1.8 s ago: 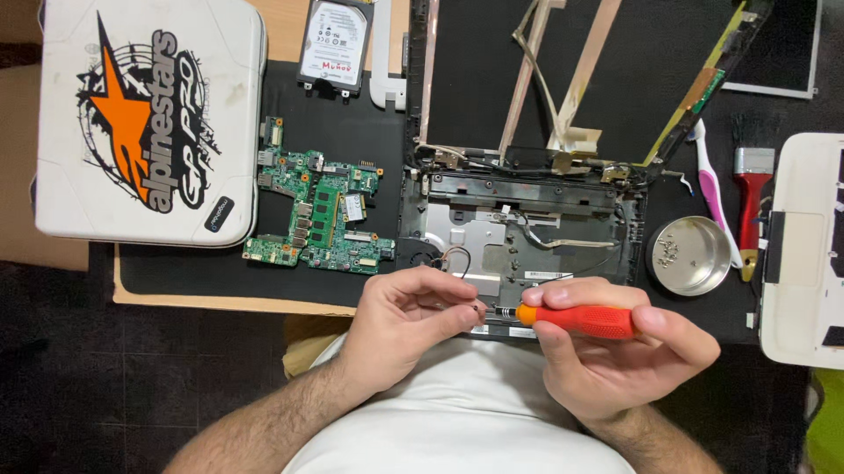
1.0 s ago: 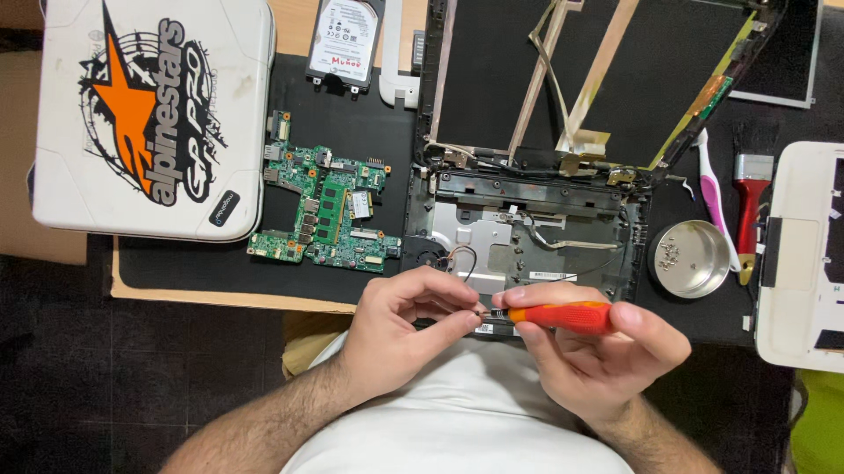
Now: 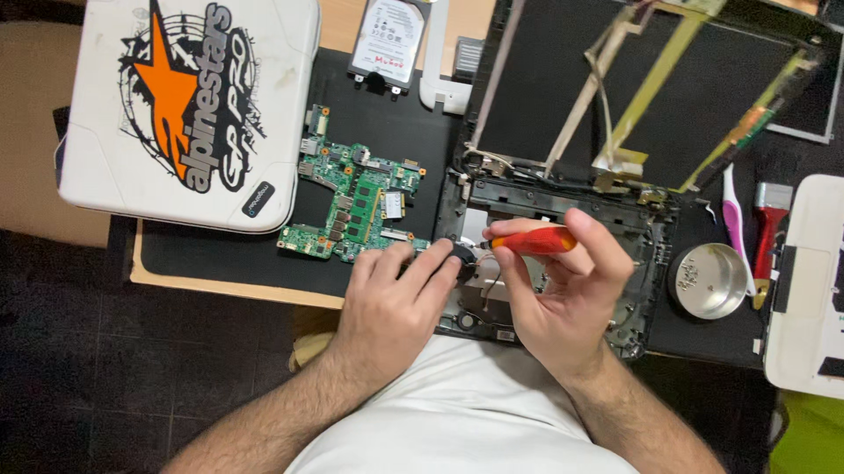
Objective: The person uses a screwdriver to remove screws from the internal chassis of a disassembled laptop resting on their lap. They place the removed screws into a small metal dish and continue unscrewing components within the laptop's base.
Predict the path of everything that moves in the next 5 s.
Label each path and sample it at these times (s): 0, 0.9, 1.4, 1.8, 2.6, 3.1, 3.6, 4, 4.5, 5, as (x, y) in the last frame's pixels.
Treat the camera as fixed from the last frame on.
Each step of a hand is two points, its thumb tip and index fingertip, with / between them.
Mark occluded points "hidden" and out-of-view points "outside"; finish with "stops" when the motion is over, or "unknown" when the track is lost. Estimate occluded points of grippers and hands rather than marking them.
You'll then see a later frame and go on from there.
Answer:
red-orange screwdriver: (527, 242) (493, 226) (492, 227) (494, 226) (497, 223) (490, 230) (485, 232) (473, 225) stops
right hand: (502, 255)/(571, 219) (477, 240)/(517, 208) (475, 241)/(518, 209) (476, 241)/(519, 206) (479, 237)/(524, 202) (474, 244)/(513, 213) (476, 246)/(500, 214) (470, 242)/(489, 208) (471, 245)/(493, 211) (474, 243)/(496, 210)

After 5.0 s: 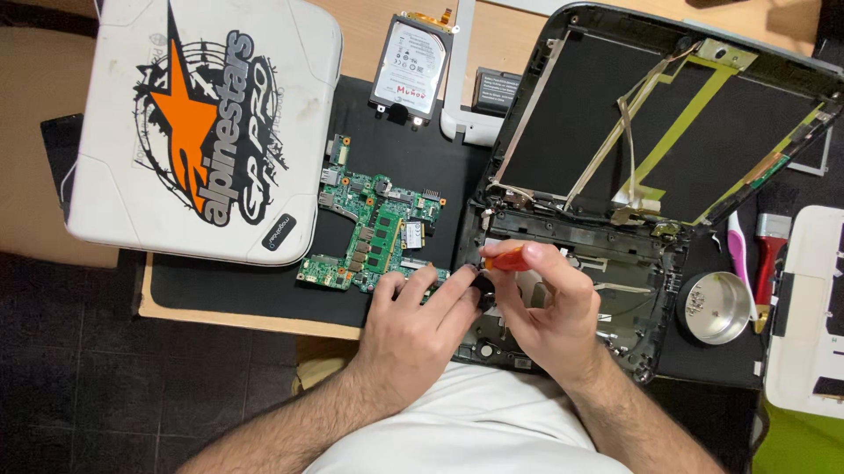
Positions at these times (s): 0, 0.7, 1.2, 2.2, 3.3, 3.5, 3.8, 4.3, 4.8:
red-orange screwdriver: (505, 261) (503, 265) (504, 267) (499, 270) (502, 275) (497, 274) (503, 270) (507, 271) (492, 274)
right hand: (498, 274)/(530, 250) (489, 269)/(524, 260) (492, 273)/(528, 266) (494, 278)/(520, 270) (489, 280)/(526, 281) (492, 279)/(520, 276) (490, 278)/(524, 272) (489, 276)/(532, 271) (494, 284)/(507, 280)

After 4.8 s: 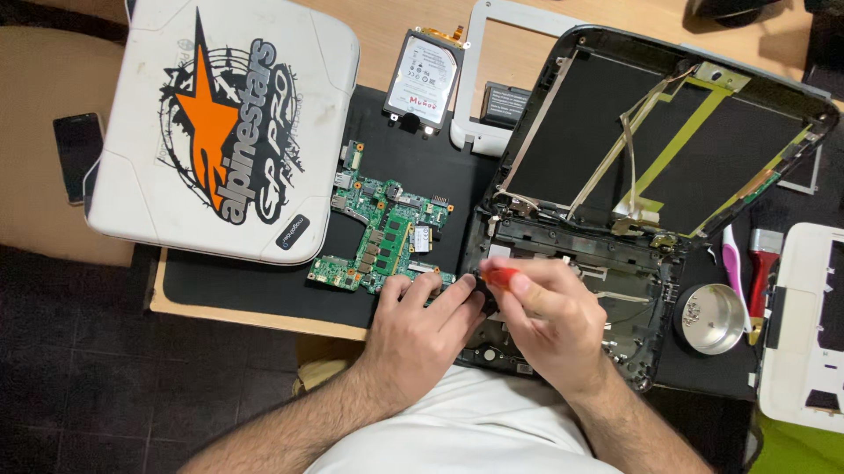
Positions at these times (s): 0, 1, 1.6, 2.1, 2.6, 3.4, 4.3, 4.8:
right hand: (500, 287)/(516, 282) (496, 288)/(526, 295) (500, 289)/(525, 283) (509, 285)/(517, 272) (502, 288)/(524, 273) (503, 281)/(534, 283) (504, 287)/(531, 284) (502, 283)/(538, 279)

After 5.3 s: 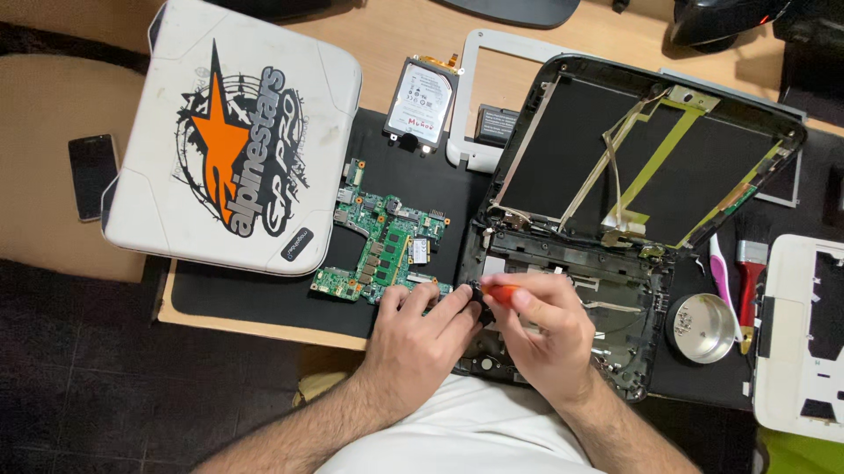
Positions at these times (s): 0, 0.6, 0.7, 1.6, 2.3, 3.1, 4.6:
right hand: (494, 299)/(518, 296) (496, 293)/(528, 278) (495, 296)/(523, 288) (493, 290)/(530, 280) (494, 298)/(524, 280) (495, 296)/(526, 293) (492, 291)/(525, 285)

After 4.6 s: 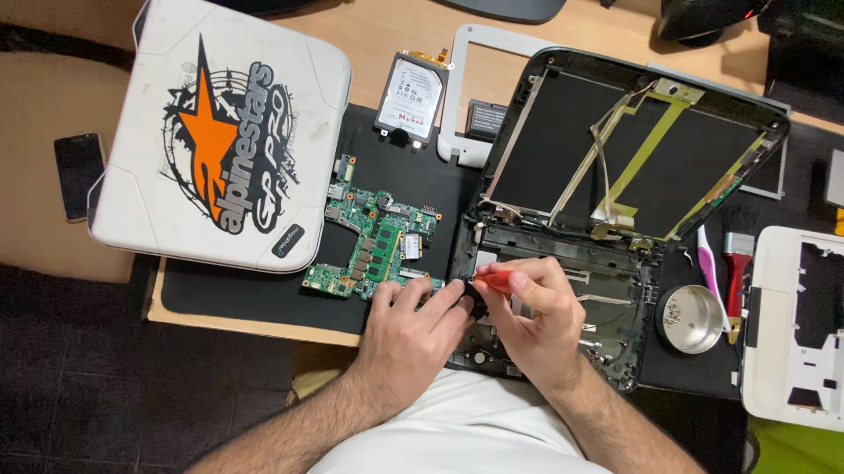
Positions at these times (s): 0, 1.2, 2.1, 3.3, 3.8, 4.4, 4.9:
red-orange screwdriver: (496, 279) (500, 279) (499, 282) (495, 271) (659, 285) (624, 292) (629, 321)
left hand: (468, 312)/(468, 300) (470, 313)/(466, 300) (470, 311)/(467, 304) (474, 314)/(473, 300) (474, 315)/(475, 302) (476, 325)/(467, 318) (477, 326)/(463, 323)
right hand: (483, 285)/(515, 278) (487, 283)/(522, 277) (485, 284)/(516, 284) (483, 278)/(506, 264) (632, 289)/(708, 266) (601, 293)/(653, 289) (603, 319)/(653, 309)

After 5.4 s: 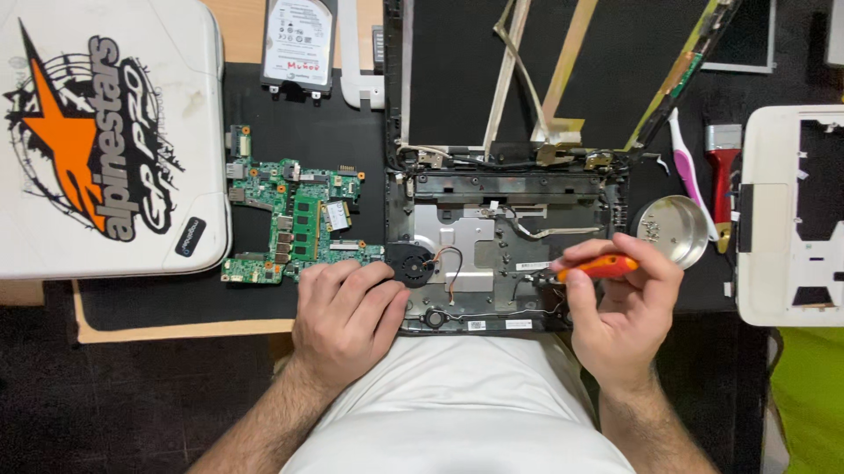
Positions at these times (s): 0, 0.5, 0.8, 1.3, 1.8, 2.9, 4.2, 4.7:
red-orange screwdriver: (595, 269) (595, 278) (613, 283) (673, 290) (669, 284) (659, 286) (549, 275) (531, 251)
left hand: (406, 290)/(398, 288) (401, 287)/(400, 282) (398, 286)/(399, 283) (408, 281)/(403, 282) (415, 277)/(409, 269) (492, 291)/(490, 247) (473, 282)/(469, 275) (451, 278)/(431, 280)
right hand: (579, 271)/(617, 244) (581, 277)/(607, 251) (596, 284)/(642, 257) (662, 287)/(705, 271) (664, 281)/(697, 265) (651, 283)/(689, 269) (531, 283)/(571, 261) (517, 261)/(571, 228)

